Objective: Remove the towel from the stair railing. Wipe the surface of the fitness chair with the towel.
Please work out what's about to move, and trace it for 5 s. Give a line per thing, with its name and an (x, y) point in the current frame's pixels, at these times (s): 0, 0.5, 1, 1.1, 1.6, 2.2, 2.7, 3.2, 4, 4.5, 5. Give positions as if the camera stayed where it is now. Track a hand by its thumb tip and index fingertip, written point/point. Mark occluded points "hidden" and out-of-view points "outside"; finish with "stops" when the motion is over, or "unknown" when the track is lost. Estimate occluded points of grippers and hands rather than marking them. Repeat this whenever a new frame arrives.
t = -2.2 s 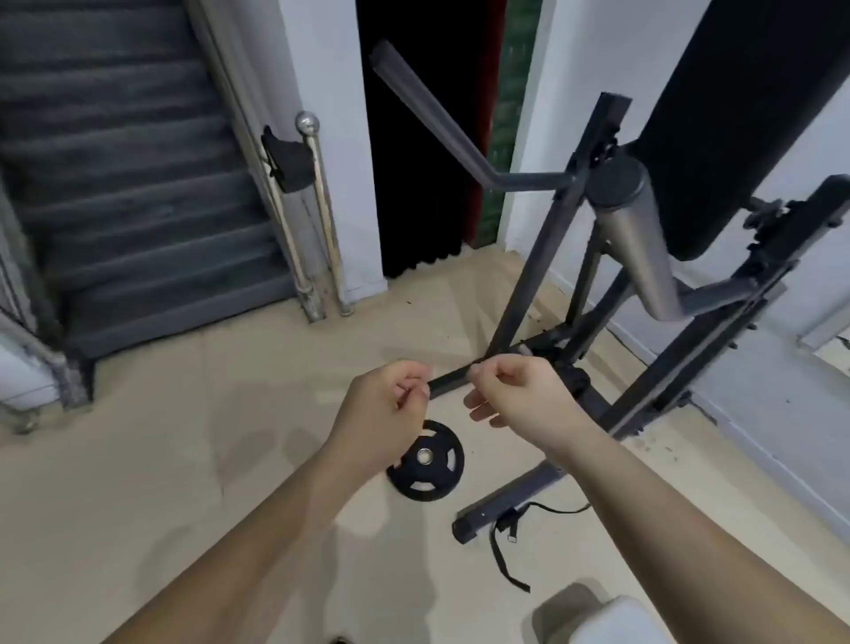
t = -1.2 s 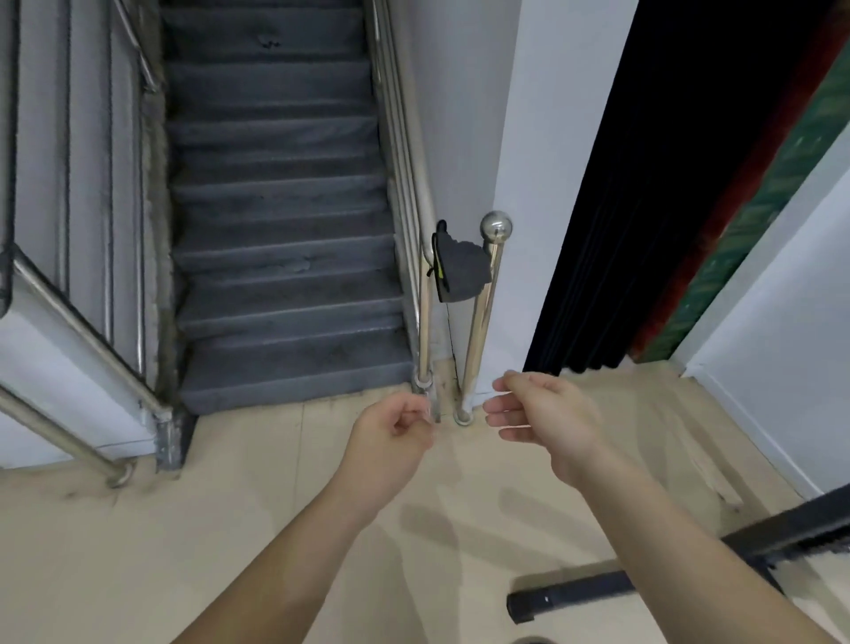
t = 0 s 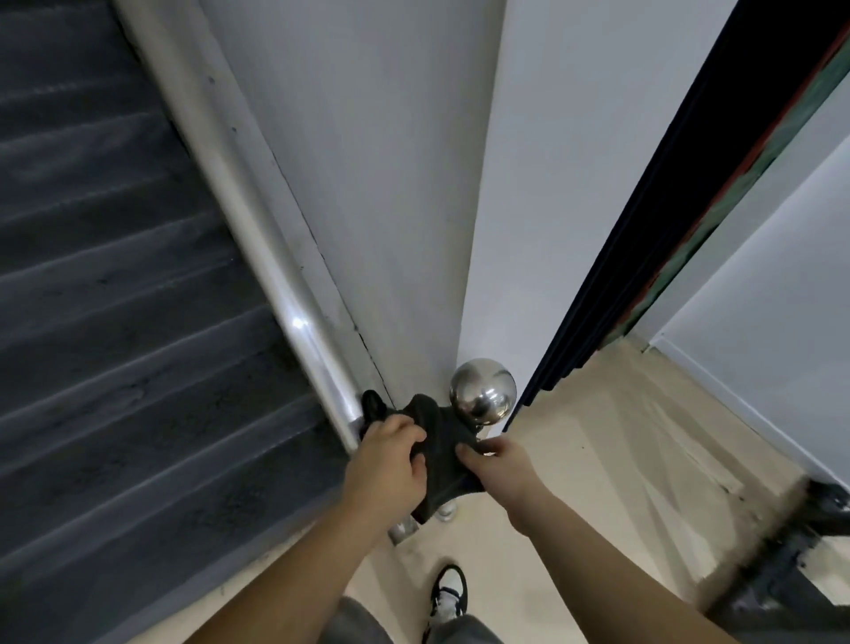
gray towel with lime-green trim: (433, 451) (418, 455) outside outside hidden hidden hidden hidden hidden hidden hidden
left hand: (424, 452)/(425, 431) (393, 427)/(401, 421) outside outside unknown
right hand: (454, 447)/(466, 457) (426, 426)/(425, 432) outside unknown

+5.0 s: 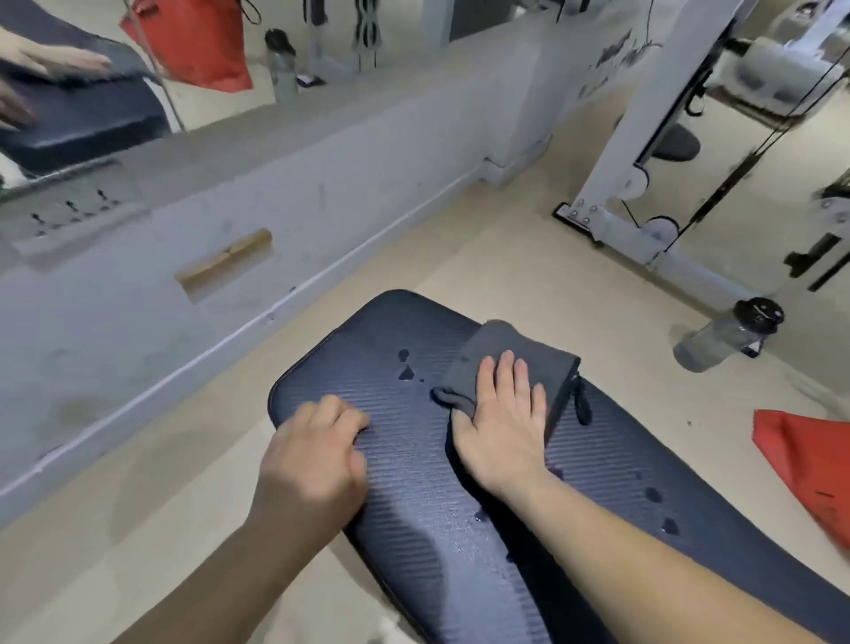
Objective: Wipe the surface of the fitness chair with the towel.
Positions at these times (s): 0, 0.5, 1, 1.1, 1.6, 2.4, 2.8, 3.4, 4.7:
gray towel with lime-green trim: (511, 378) (417, 406) (401, 405) (404, 357) (339, 446) (430, 566) (462, 529) (556, 545) (503, 524)
left hand: (348, 453)/(361, 434) (332, 500)/(336, 471) (326, 497)/(334, 466) (324, 498)/(335, 455) (250, 493)/(265, 438) (429, 637)/(449, 535) (477, 597)/(474, 505) (582, 625)/(584, 536) (382, 611)/(409, 520)
right hand: (461, 407)/(492, 357) (382, 462)/(387, 399) (370, 464)/(376, 396) (362, 398)/(377, 344) (316, 525)/(317, 441) outside/(441, 572) (598, 536)/(578, 519) (606, 578)/(569, 518) (443, 585)/(460, 490)

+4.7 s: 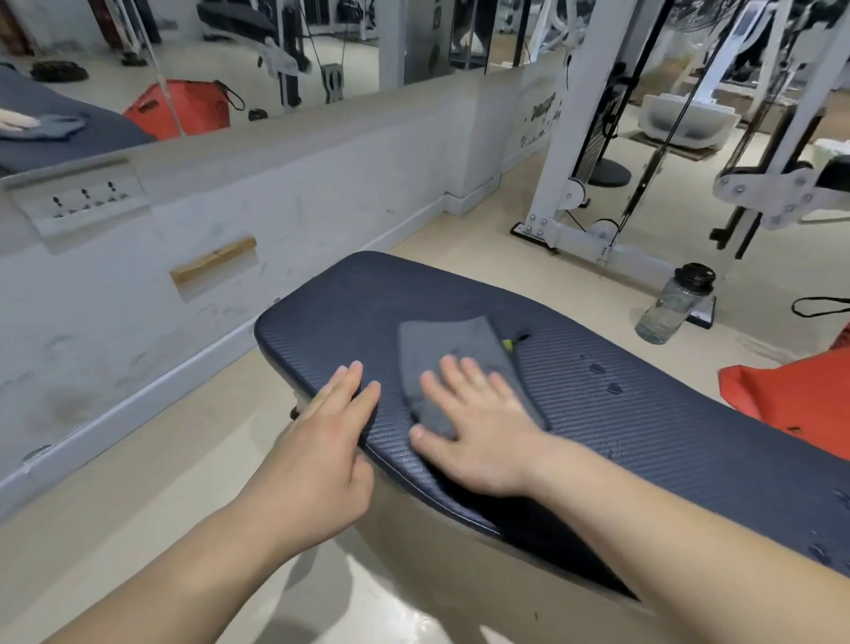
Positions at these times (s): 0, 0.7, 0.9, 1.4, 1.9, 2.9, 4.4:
gray towel with lime-green trim: (462, 378) (433, 421) (459, 423) (495, 406) (610, 383) (604, 489) (671, 479)
left hand: (359, 445)/(378, 370) (441, 497)/(475, 404) (466, 482)/(509, 416) (572, 455)/(531, 384) (674, 438)/(652, 385) (664, 575)/(650, 489) (755, 555)/(729, 476)
right hand: (413, 427)/(425, 365) (449, 506)/(414, 448) (570, 386)/(571, 410) (688, 408)/(664, 411) (727, 402)/(694, 383) (680, 411)/(679, 433) outside

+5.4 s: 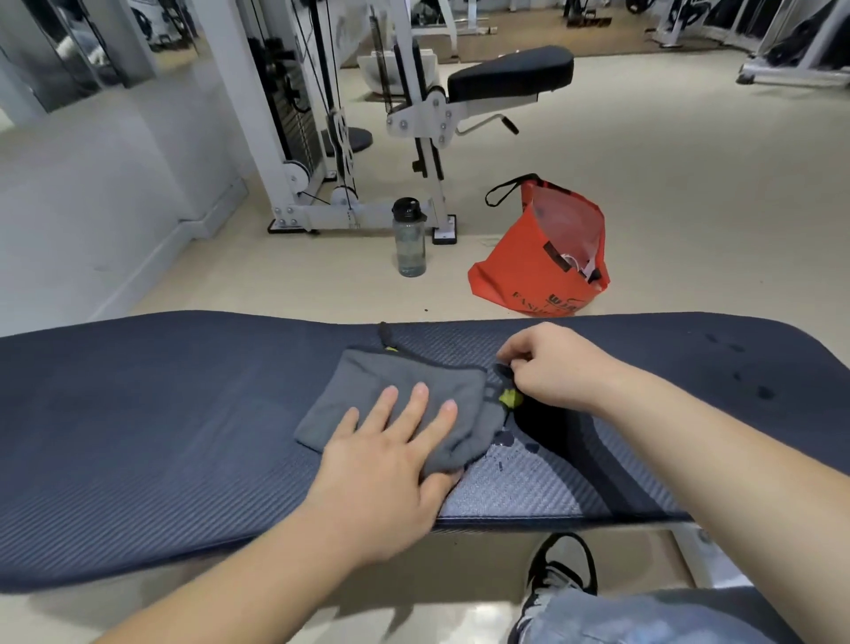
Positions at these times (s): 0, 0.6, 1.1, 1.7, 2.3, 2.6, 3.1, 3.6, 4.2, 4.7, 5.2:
gray towel with lime-green trim: (402, 409) (422, 444) (416, 433) (433, 397) (493, 398) (522, 344) (564, 421) (502, 421) (510, 421) (646, 390) (708, 340)
left hand: (450, 463)/(449, 394) (446, 508)/(459, 434) (478, 484)/(459, 412) (495, 430)/(476, 376) (574, 433)/(535, 374) (588, 376)/(562, 331) (592, 472)/(593, 414) (546, 502)/(542, 411) (578, 489)/(575, 417) (730, 438)/(699, 376) (789, 369)/(749, 326)
right hand: (521, 366)/(494, 361) (508, 357)/(491, 359) (520, 346)/(509, 349) (656, 376)/(610, 355) (666, 370)/(623, 349) (680, 358)/(638, 334) (674, 363)/(635, 351) (575, 373)/(564, 373) (670, 386)/(653, 374) outside/(830, 387) outside

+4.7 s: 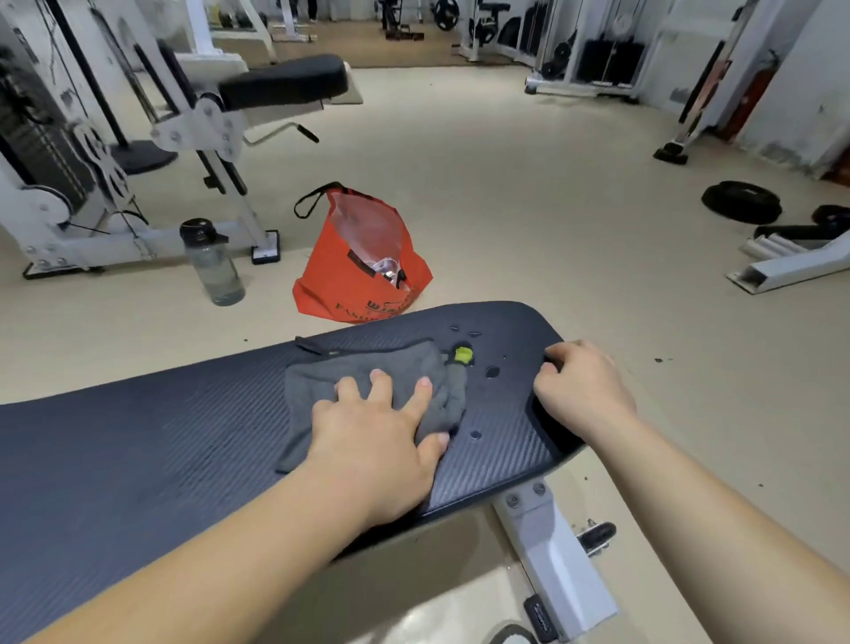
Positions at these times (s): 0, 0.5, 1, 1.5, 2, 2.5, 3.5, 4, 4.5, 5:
gray towel with lime-green trim: (375, 401) (444, 333) (414, 339) (549, 402) (420, 325) (550, 416) (504, 397) (526, 372) (408, 337) (327, 377)
left hand: (444, 431)/(427, 373) (502, 347)/(478, 313) (460, 354)/(442, 319) (601, 448)/(597, 397) (464, 342)/(449, 312) (578, 472)/(599, 411) (552, 441)/(558, 393) (591, 407)/(579, 361) (420, 355)/(413, 322) (341, 406)/(335, 366)
right hand: (555, 366)/(539, 355) (574, 344)/(556, 354) (592, 353)/(576, 371) (622, 335)/(605, 371) (575, 344)/(562, 354) (601, 318)/(606, 366) (580, 347)/(570, 340) (611, 314)/(601, 320) (531, 330)/(520, 342) (431, 343)/(423, 333)

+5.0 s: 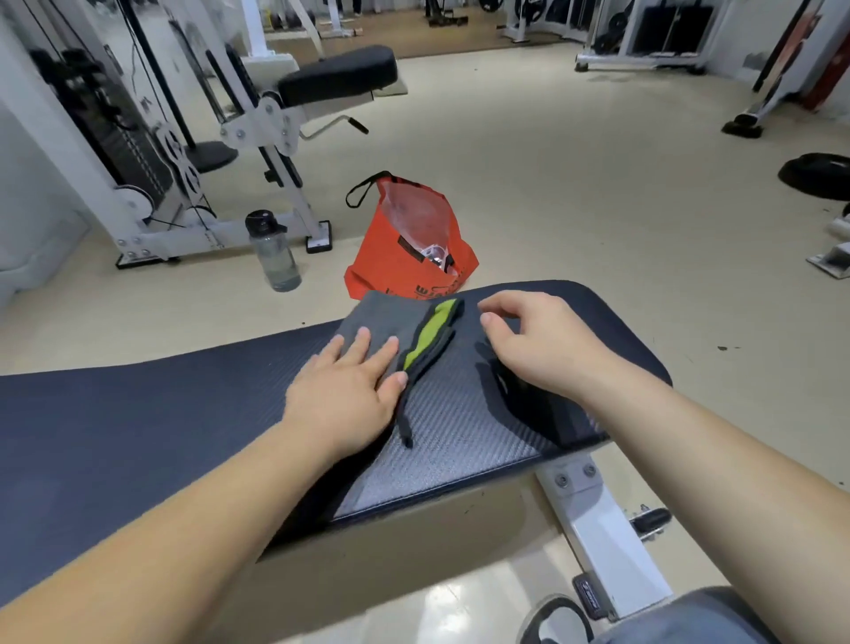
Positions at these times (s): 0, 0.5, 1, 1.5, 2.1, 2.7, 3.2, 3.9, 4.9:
gray towel with lime-green trim: (388, 348) (406, 356) (384, 416) (354, 365) (286, 374) (270, 373) (213, 411) (237, 394) outside
left hand: (402, 374)/(394, 339) (424, 381)/(413, 342) (258, 476)/(269, 425) (132, 516)/(145, 458) (62, 541)/(91, 510) (5, 558)/(56, 530) outside/(40, 542) outside/(27, 538) outside
right hand: (488, 315)/(478, 307) (478, 348)/(465, 327) (346, 434)/(356, 374) (300, 388)/(331, 336) (232, 402)/(271, 346) (217, 389)/(255, 335) (171, 440)/(199, 373) (188, 418)/(227, 358) outside

